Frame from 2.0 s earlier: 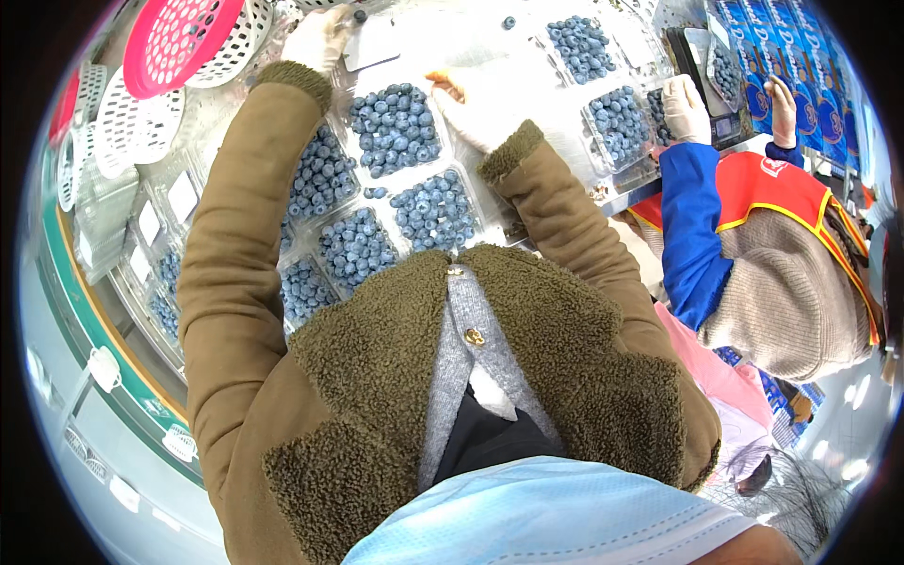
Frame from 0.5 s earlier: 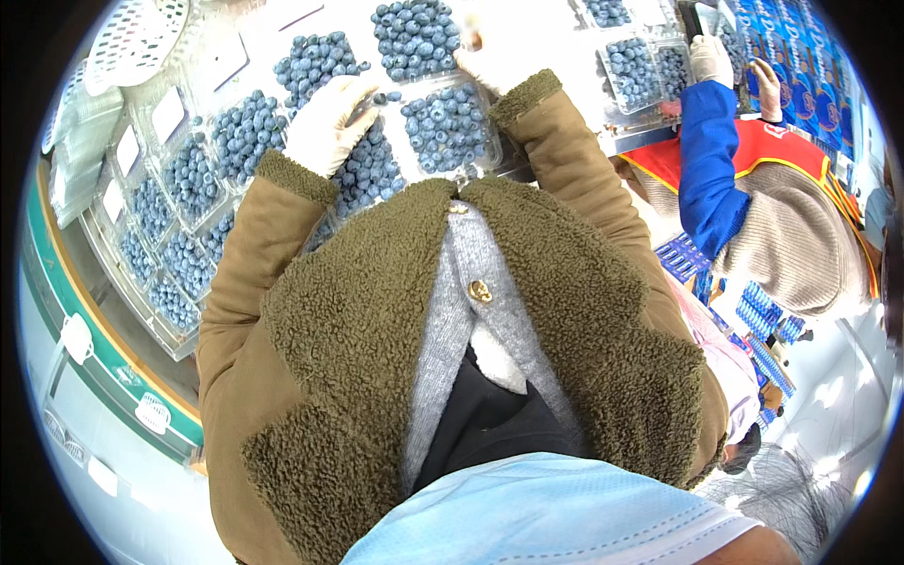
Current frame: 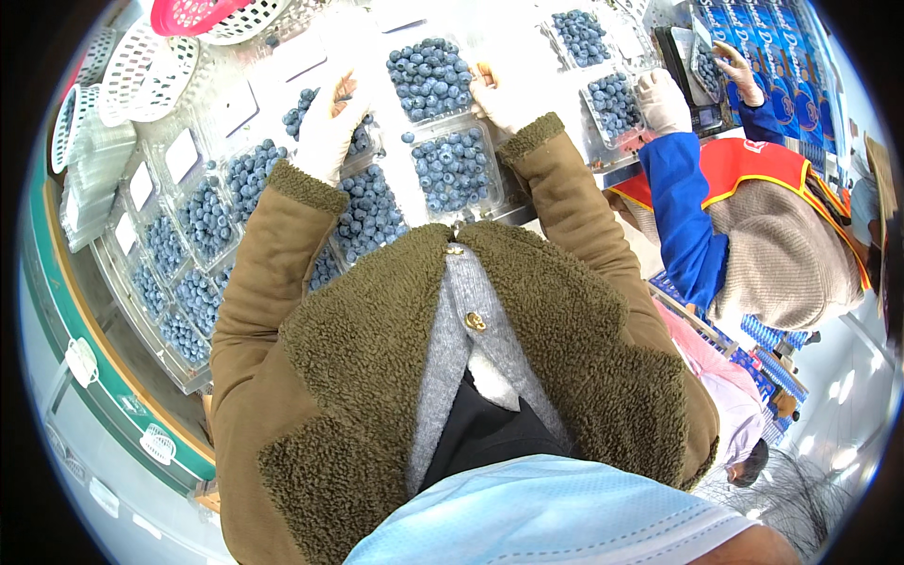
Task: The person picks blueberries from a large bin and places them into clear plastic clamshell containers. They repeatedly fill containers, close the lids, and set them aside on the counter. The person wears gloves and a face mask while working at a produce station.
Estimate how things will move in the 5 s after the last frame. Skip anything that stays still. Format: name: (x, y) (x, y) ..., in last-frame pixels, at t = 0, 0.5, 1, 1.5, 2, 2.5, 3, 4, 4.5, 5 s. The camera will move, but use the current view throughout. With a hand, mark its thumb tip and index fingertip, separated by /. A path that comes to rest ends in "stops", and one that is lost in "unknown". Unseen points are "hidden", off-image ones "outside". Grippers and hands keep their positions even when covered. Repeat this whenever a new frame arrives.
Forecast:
clear clamshell of blueberries: (429, 79) (434, 92) (444, 119) (446, 119) (448, 121) (431, 122) (411, 132) (434, 101) (444, 130) (440, 114)
left hand: (365, 92)/(353, 68) (391, 73)/(388, 62) (403, 90)/(407, 82) (404, 91)/(411, 78) (391, 81)/(413, 68) (367, 82)/(414, 76) (354, 101)/(382, 78) (361, 63)/(396, 53) (378, 78)/(415, 67) (364, 73)/(400, 66)
right hand: (467, 81)/(464, 81) (472, 101)/(468, 90) (415, 20)/(413, 14) (396, 17)/(400, 10) (484, 95)/(480, 73) (459, 66)/(461, 43) outside (512, 124)/(511, 80) (457, 113)/(442, 89) (524, 77)/(518, 59)

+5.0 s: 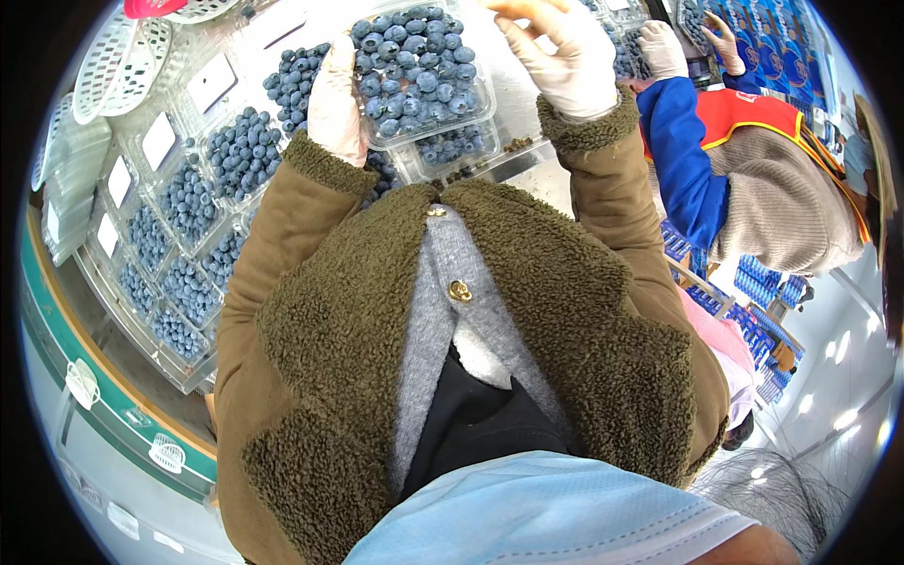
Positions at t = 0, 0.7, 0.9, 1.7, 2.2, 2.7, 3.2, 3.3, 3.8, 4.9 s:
clear clamshell of blueberries: (415, 71) (411, 70) (410, 72) (419, 75) (423, 83) (419, 74) (421, 56) (430, 25) (429, 97) (412, 113)
left hand: (335, 35)/(372, 29) (343, 45)/(384, 31) (345, 44)/(384, 34) (349, 41)/(405, 32) (344, 47)/(366, 40) (353, 33)/(396, 24) (309, 24)/(375, 1) (291, 15)/outside (328, 26)/outside (322, 38)/(377, 9)
right hand: (500, 27)/(493, 8) (426, 105)/(383, 87) (420, 101)/(384, 85) (473, 44)/(484, 20) (493, 2)/outside (470, 44)/outside (456, 81)/(433, 36) (472, 67)/(455, 8) (468, 63)/(449, 35) (500, 85)/(504, 42)

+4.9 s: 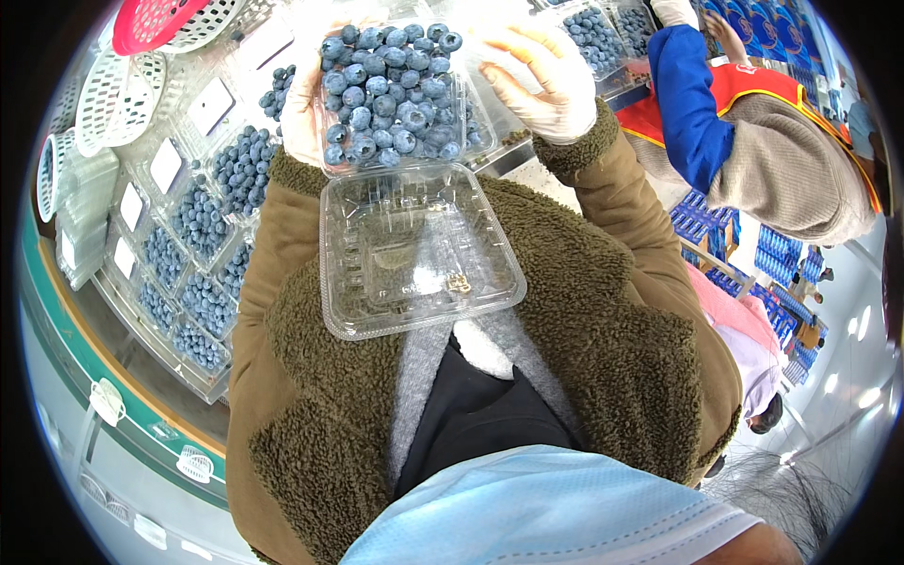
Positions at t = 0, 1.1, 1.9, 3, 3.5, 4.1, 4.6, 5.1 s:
clear clamshell of blueberries: (395, 113) (386, 106) (363, 101) (368, 94) (367, 94) (353, 91) (391, 95) (465, 20)
left hand: (301, 54)/(349, 20) (311, 53)/(351, 26) (292, 56)/(336, 26) (272, 54)/(322, 16) (278, 56)/(317, 16) (258, 59)/(311, 19) (315, 62)/(359, 34) (298, 37)/(365, 17)
right hand: (476, 76)/(472, 34) (393, 97)/(366, 71) (336, 34)/(321, 19) (429, 37)/(403, 11) (428, 42)/(399, 19) (450, 193)/(457, 29) (417, 101)/(448, 3) (491, 55)/outside

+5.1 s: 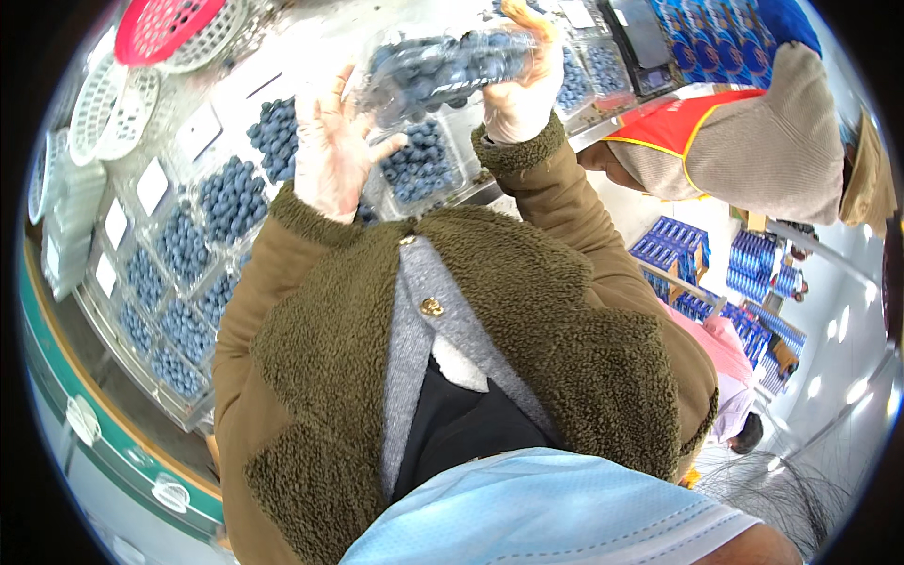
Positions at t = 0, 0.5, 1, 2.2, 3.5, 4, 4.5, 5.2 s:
clear clamshell of blueberries: (445, 71) (428, 113) (422, 96) (541, 71) (582, 77) stops
left hand: (292, 76)/(351, 58) (329, 56)/(362, 40) (355, 34)/(417, 31) outside (372, 5)/outside (417, 25)/(419, 22) (532, 46)/(536, 35) (327, 117)/(326, 100)
right hand: (467, 106)/(503, 15) (471, 187)/(493, 54) (462, 118)/(492, 36) (560, 19)/(563, 6) (511, 79)/(510, 77) (496, 55)/(499, 48) (544, 71)/(550, 59) (436, 149)/(439, 121)

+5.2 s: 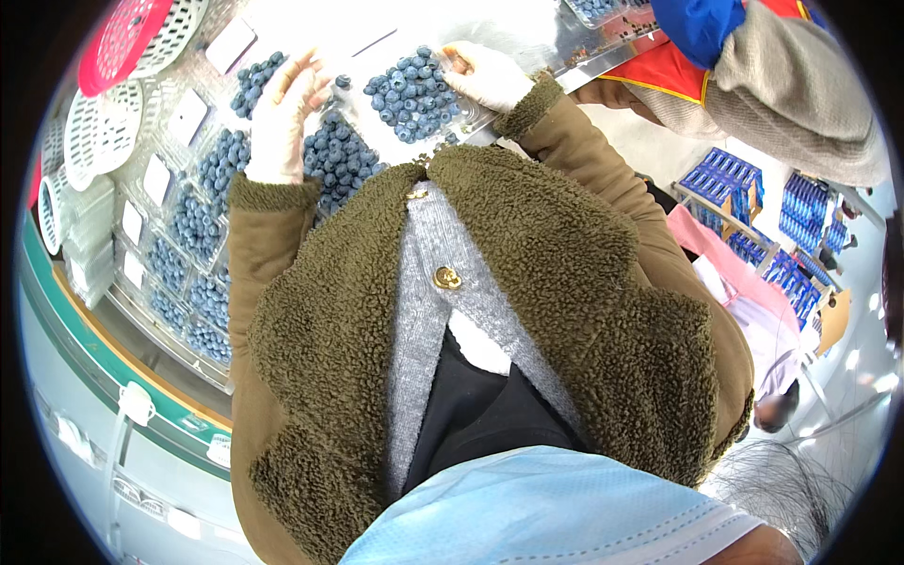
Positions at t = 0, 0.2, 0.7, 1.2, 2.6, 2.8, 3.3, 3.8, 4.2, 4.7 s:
clear clamshell of blueberries: (414, 95) (419, 90) (436, 56) (422, 59) (370, 60) (371, 62) (382, 62) (384, 64) (383, 64) (390, 64)
left hand: (310, 67)/(311, 52) (318, 91)/(310, 69) (340, 65)/(336, 58) (344, 30)/(317, 14) (301, 57)/(323, 26) (305, 57)/(332, 31) (316, 55)/(337, 33) (317, 53)/(338, 35) (321, 55)/(347, 38) (322, 54)/(350, 35)
right hand: (439, 79)/(439, 51) (453, 73)/(445, 52) (461, 53)/(460, 26) (450, 56)/(451, 29) (412, 18)/(406, 4) (413, 27)/(417, 11) (416, 15)/(428, 2) outside/(426, 22) (411, 1)/(429, 2) (459, 18)/outside

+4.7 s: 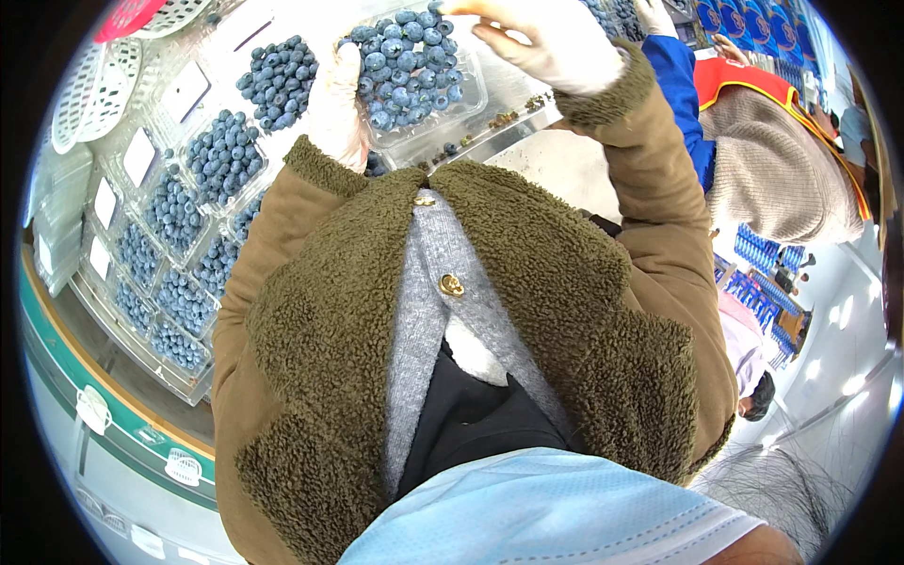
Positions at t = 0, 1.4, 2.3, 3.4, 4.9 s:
clear clamshell of blueberries: (408, 68) (408, 75) (380, 55) (376, 49) (375, 67)
left hand: (344, 46)/(368, 33) (355, 52)/(366, 29) (302, 46)/(333, 34) (298, 18)/(337, 29) (299, 58)/(346, 38)
right hand: (481, 35)/(462, 13) (420, 35)/(423, 31) outside (442, 34)/(432, 15) unknown

